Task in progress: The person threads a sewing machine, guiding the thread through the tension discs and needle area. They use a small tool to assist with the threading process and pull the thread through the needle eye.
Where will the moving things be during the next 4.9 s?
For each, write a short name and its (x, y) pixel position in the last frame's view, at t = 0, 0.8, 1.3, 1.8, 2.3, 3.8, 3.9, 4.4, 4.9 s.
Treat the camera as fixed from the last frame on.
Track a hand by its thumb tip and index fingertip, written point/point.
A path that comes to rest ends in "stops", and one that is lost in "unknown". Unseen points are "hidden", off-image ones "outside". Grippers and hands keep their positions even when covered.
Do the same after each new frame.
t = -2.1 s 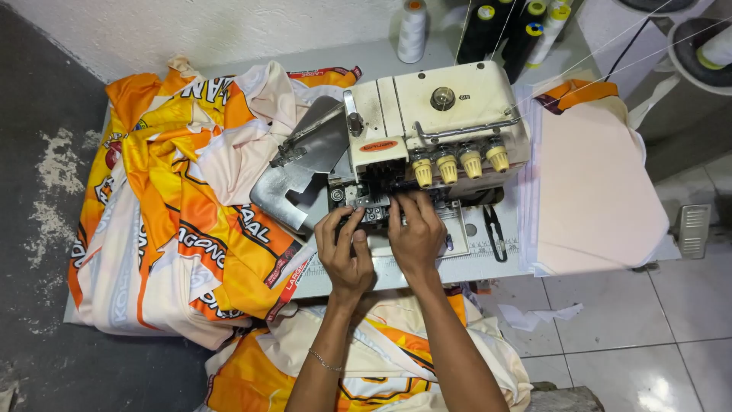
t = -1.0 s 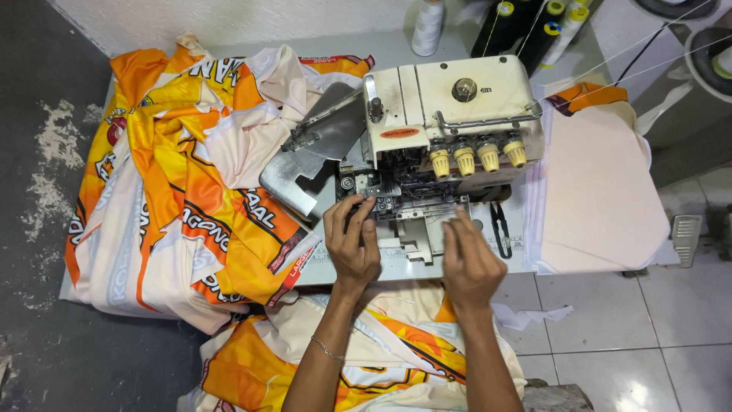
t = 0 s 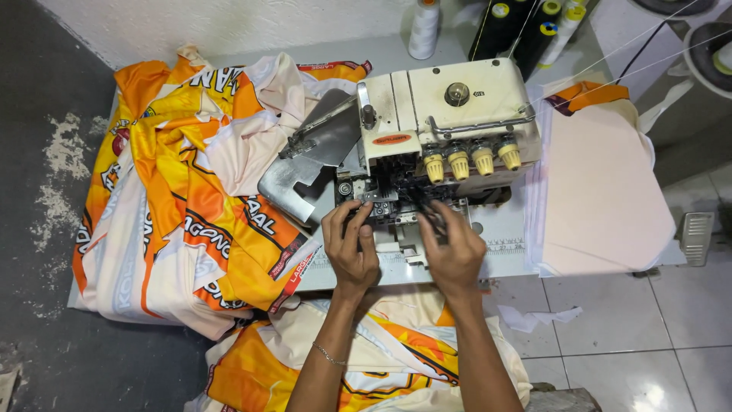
black tweezers: (432, 220) (406, 209) (411, 212) (436, 221) (427, 214) (492, 229) stops
left hand: (365, 226)/(371, 202) (365, 225)/(373, 202) (366, 226)/(374, 201) (396, 218)/(379, 198) (388, 218)/(380, 202) (372, 231)/(372, 205) (372, 231)/(371, 204) (372, 232)/(373, 206) (377, 228)/(372, 208)
right hand: (425, 219)/(436, 204) (403, 212)/(404, 200) (409, 215)/(411, 204) (431, 223)/(439, 210) (420, 214)/(430, 204) (407, 191)/(407, 189) (405, 192)/(407, 190) (401, 185)/(403, 186) (429, 213)/(428, 213)

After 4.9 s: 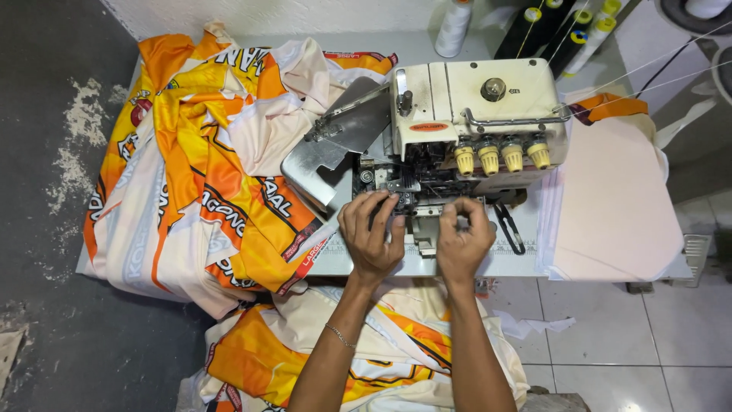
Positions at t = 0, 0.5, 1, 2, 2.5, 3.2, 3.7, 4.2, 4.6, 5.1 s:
left hand: (401, 217)/(397, 196) (434, 235)/(433, 232) (422, 212)/(420, 206) (400, 210)/(404, 219) (398, 198)/(397, 207) (373, 187)/(376, 189) (373, 177)/(379, 169) (384, 168)/(389, 174) (391, 164)/(384, 177) (390, 166)/(382, 174)
right hand: (449, 207)/(448, 207) (451, 244)/(460, 197) (433, 212)/(432, 211) (417, 226)/(431, 191) (418, 207)/(414, 206) (447, 188)/(444, 186) (430, 185)/(425, 182) (428, 184)/(422, 180) stops

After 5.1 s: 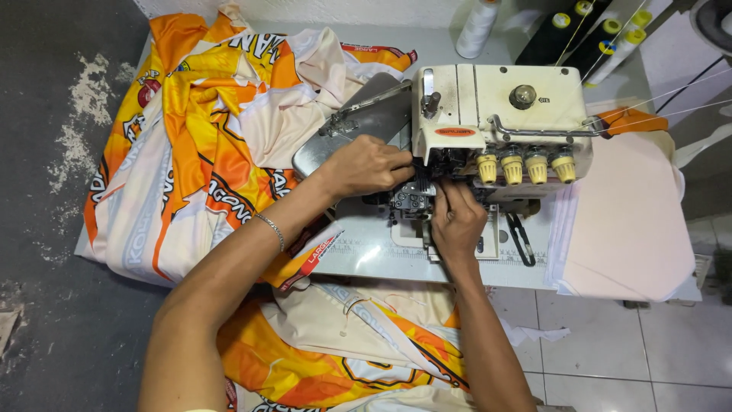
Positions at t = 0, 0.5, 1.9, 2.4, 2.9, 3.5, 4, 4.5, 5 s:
black tweezers: (520, 239) (520, 239) (520, 239) hidden hidden hidden (383, 165) (384, 160) (386, 156)
left hand: (408, 166)/(399, 174) (392, 163)/(384, 166) (397, 162)/(393, 166) (535, 243)/(533, 251) (531, 251)/(541, 229) (376, 187)/(380, 178) (363, 189)/(378, 172) (395, 186)/(391, 167) (383, 178)/(386, 165)

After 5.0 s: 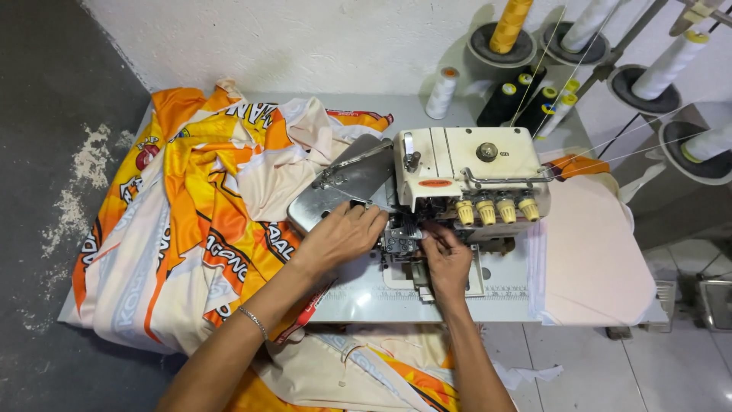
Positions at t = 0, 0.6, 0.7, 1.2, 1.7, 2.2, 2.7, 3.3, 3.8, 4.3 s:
black tweezers: (380, 207) (378, 207) (380, 208) (384, 211) (371, 211) (358, 211) hidden hidden hidden (321, 207)
left hand: (377, 226)/(380, 214) (375, 220)/(386, 211) (375, 220)/(387, 211) (374, 223)/(387, 216) (372, 223)/(386, 217) (356, 225)/(364, 211) (379, 223)/(384, 217) (383, 219)/(385, 216) (371, 217)/(375, 211) (315, 213)/(318, 201)
right hand: (423, 233)/(426, 223) (424, 236)/(425, 226) (424, 237)/(425, 226) (423, 237)/(425, 226) (432, 236)/(430, 229) (448, 246)/(443, 239) (438, 248)/(435, 240) (438, 248)/(434, 241) (439, 249)/(435, 241) (445, 249)/(441, 241)

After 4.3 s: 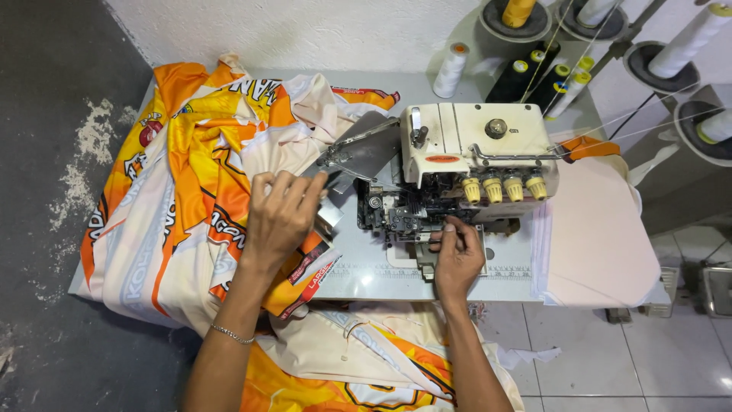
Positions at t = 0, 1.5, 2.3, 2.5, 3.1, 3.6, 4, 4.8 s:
black tweezers: (328, 181) (479, 248) (426, 250) (446, 244) (449, 243) (460, 248) (461, 247) (435, 231)
left hand: (321, 188)/(325, 175) (322, 154)/(333, 157) (382, 212)/(372, 217) (366, 186)/(379, 194) (399, 203)/(402, 195) (421, 220)/(426, 212) (425, 233)/(434, 222) (407, 207)/(407, 207)
right hand: (451, 227)/(447, 219) (482, 246)/(464, 250) (402, 234)/(398, 235) (420, 221)/(418, 223) (428, 218)/(425, 219) (435, 225)/(442, 211) (437, 223)/(433, 225) (419, 209)/(419, 204)

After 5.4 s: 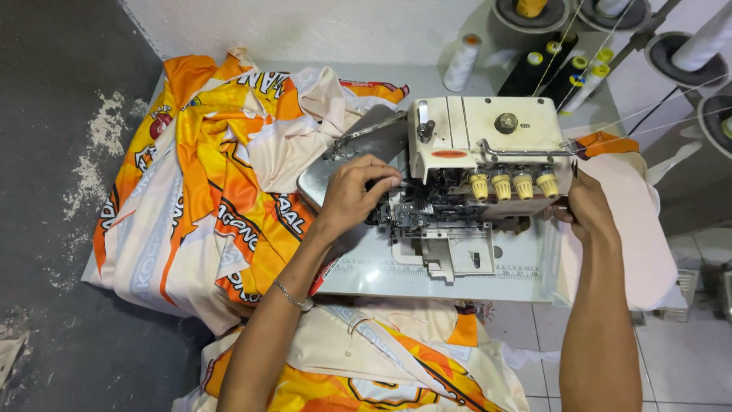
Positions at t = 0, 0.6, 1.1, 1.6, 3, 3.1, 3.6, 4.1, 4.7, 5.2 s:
black tweezers: (574, 171) hidden hidden (505, 271) (438, 207) (439, 207) (435, 206) (422, 203) (422, 202) (419, 196)
left hand: (397, 179)/(400, 175) (405, 189)/(407, 182) (402, 186)/(405, 182) (403, 190)/(405, 184) (405, 194)/(408, 185) (404, 194)/(408, 185) (398, 172)/(403, 165) (392, 164)/(400, 157) (384, 170)/(398, 161) (386, 173)/(399, 165)
right hand: (556, 170)/(551, 176) (555, 166)/(553, 176) (595, 189)/(603, 178) (505, 264)/(490, 246) (427, 204)/(439, 198) (427, 204)/(438, 198) (423, 201)/(435, 198) (414, 202)/(426, 199) (412, 207)/(423, 199) (411, 203)/(420, 199)

